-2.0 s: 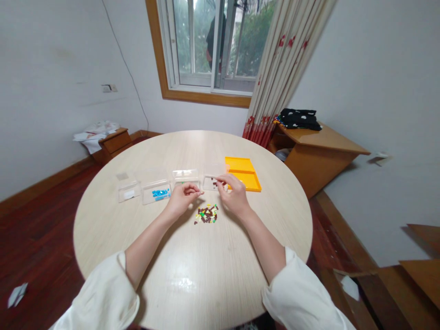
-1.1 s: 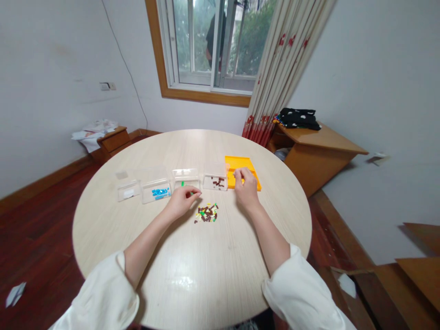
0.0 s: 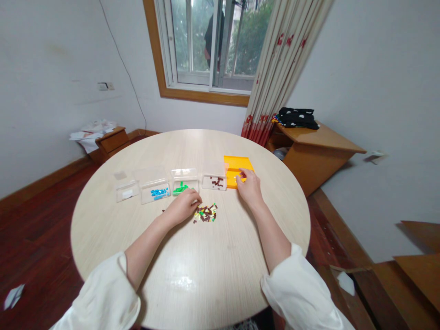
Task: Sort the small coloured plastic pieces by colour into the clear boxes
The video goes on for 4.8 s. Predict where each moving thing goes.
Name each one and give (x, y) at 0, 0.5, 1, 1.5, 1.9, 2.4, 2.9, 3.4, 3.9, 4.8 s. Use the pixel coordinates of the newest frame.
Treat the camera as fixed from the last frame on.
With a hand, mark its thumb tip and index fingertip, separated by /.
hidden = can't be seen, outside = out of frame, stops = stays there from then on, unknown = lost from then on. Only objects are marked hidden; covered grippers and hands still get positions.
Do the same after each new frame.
white plastic piece: (201, 202) (197, 191) (199, 193) (200, 193) (156, 180) hidden hidden hidden hidden hidden
brown plastic piece: (163, 211) (163, 211) (163, 211) (163, 211) (163, 211) (163, 211) (163, 211) (163, 211) (165, 210) (198, 194)
left hand: (199, 203)/(202, 207) (200, 192)/(197, 192) (201, 194)/(196, 192) (204, 196)/(201, 197) (155, 180)/(156, 182) (128, 193)/(130, 191) (140, 184)/(140, 186) (163, 196)/(163, 197) (168, 211)/(167, 211) (200, 196)/(196, 196)
right hand: (238, 177)/(237, 170) (217, 183)/(211, 180) (199, 196)/(197, 195) (201, 194)/(200, 196) (205, 195)/(201, 196) (203, 206)/(196, 210) (203, 207)/(196, 210) (201, 206)/(195, 209) (200, 203)/(194, 205) (198, 197)/(193, 195)

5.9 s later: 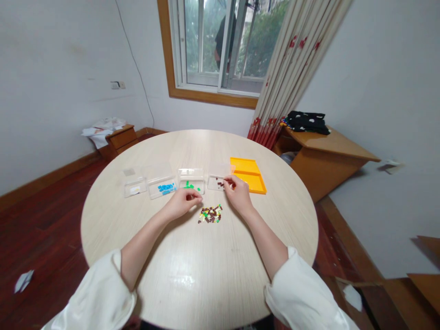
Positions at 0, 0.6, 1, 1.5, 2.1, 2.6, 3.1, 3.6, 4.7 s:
brown plastic piece: hidden (205, 209) (205, 197) (201, 193) (223, 179) hidden hidden hidden hidden
brown plastic piece: hidden hidden hidden hidden hidden hidden hidden (204, 209) (200, 193)
left hand: (202, 199)/(201, 203) (202, 209)/(205, 213) (205, 198)/(203, 200) (203, 192)/(198, 198) (203, 203)/(204, 205) (203, 208)/(203, 211) (204, 207)/(203, 211) (202, 208)/(204, 211) (202, 194)/(199, 196)
right hand: (225, 181)/(222, 182) (228, 179)/(226, 174) (226, 180)/(221, 175) (202, 197)/(198, 192) (225, 181)/(221, 179) (229, 181)/(224, 175) (223, 184)/(217, 177) (222, 185)/(216, 178) (209, 204)/(207, 206)

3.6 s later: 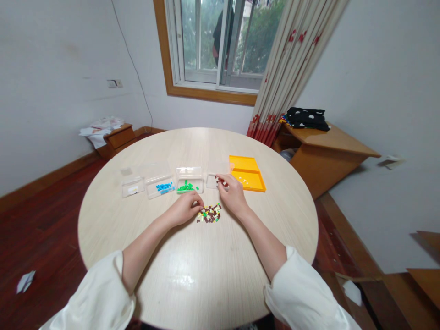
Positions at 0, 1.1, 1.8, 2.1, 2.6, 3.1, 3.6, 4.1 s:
brown plastic piece: (203, 208) (198, 192) hidden hidden hidden hidden hidden hidden
brown plastic piece: hidden hidden hidden hidden (202, 212) (202, 201) (212, 189) (225, 179)
left hand: (201, 207)/(203, 210) (200, 194)/(197, 195) (200, 202)/(200, 204) (200, 211)/(204, 212) (199, 213)/(202, 217) (203, 203)/(200, 205) (203, 201)/(205, 203) (204, 209)/(210, 212)
right hand: (220, 183)/(214, 177) (208, 203)/(205, 206) (214, 206)/(205, 212) (212, 206)/(203, 211) (210, 208)/(204, 212) (202, 205)/(203, 204) (213, 191)/(212, 192) (227, 181)/(222, 180)

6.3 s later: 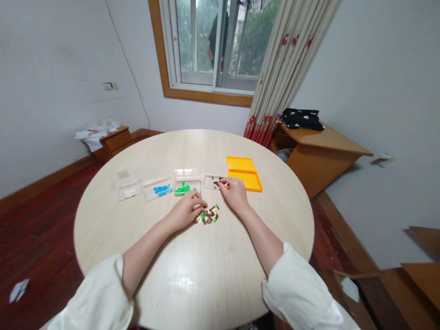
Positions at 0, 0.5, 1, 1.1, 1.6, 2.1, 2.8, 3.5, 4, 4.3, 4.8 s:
brown plastic piece: hidden hidden (205, 208) (204, 204) (201, 193) (199, 195) (220, 179) hidden hidden hidden hidden
brown plastic piece: hidden hidden hidden hidden hidden hidden hidden (207, 210) (205, 205) (200, 193) (199, 196)
left hand: (204, 208)/(208, 208) (204, 209)/(206, 210) (205, 207)/(207, 209) (203, 203)/(205, 206) (200, 196)/(196, 194) (202, 197)/(192, 198) (206, 207)/(212, 206) (206, 209)/(208, 213) (204, 203)/(204, 207) (200, 195)/(198, 194) (203, 197)/(196, 194)
right hand: (220, 183)/(218, 184) (219, 183)/(218, 183) (219, 184)/(216, 185) (217, 184)/(214, 185) (204, 195)/(200, 194) (199, 198)/(198, 197) (221, 182)/(216, 179) (220, 182)/(215, 178) (219, 183)/(214, 178) (210, 190)/(203, 187) (199, 198)/(198, 198)

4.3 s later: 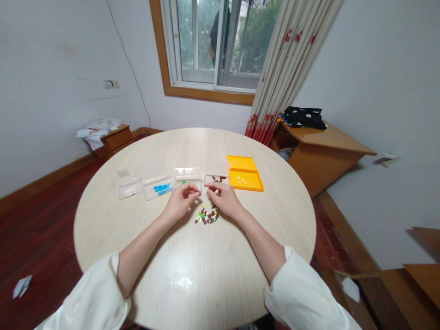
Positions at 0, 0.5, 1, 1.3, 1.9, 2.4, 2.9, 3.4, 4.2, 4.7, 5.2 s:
brown plastic piece: (200, 192) (199, 195) (202, 194) (211, 186) hidden hidden hidden hidden hidden hidden hidden
brown plastic piece: hidden hidden hidden hidden (203, 210) (199, 195) (203, 192) (220, 176) hidden hidden hidden
brown plastic piece: hidden hidden hidden hidden hidden hidden hidden hidden (203, 198) (198, 195) (215, 181)
left hand: (200, 194)/(198, 193) (204, 196)/(196, 193) (203, 195)/(197, 193) (202, 204)/(207, 207) (200, 208)/(203, 212) (198, 196)/(198, 198) (199, 196)/(197, 200) (204, 209)/(212, 209) (202, 199)/(204, 201) (201, 195)/(196, 194) (206, 209)/(211, 211)
right hand: (210, 190)/(204, 186) (200, 198)/(198, 197) (205, 195)/(203, 197) (212, 188)/(210, 189) (220, 181)/(215, 178) (202, 198)/(197, 197) (205, 194)/(202, 195) (221, 179)/(217, 178) (216, 183)/(209, 181) (201, 198)/(197, 198) (217, 183)/(214, 183)

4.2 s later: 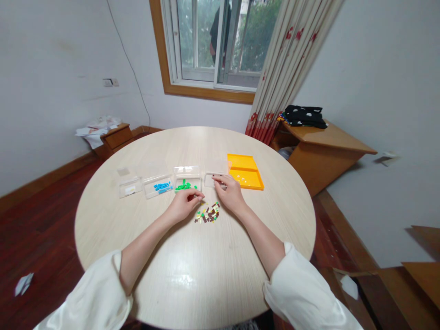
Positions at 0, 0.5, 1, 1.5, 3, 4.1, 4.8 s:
brown plastic piece: (203, 196) (198, 193) (215, 180) hidden hidden hidden hidden
brown plastic piece: hidden hidden hidden (209, 209) (202, 193) (219, 177) hidden
brown plastic piece: hidden hidden hidden hidden hidden (205, 206) (202, 193)
left hand: (202, 197)/(204, 200) (202, 193)/(196, 192) (206, 207)/(211, 209) (206, 210)/(211, 212) (202, 195)/(199, 194) (203, 206)/(205, 210) (200, 194)/(201, 197)
right hand: (216, 182)/(210, 179) (201, 197)/(197, 197) (218, 181)/(215, 182) (222, 179)/(217, 176) (203, 193)/(203, 196) (220, 179)/(215, 178) (208, 189)/(204, 190)

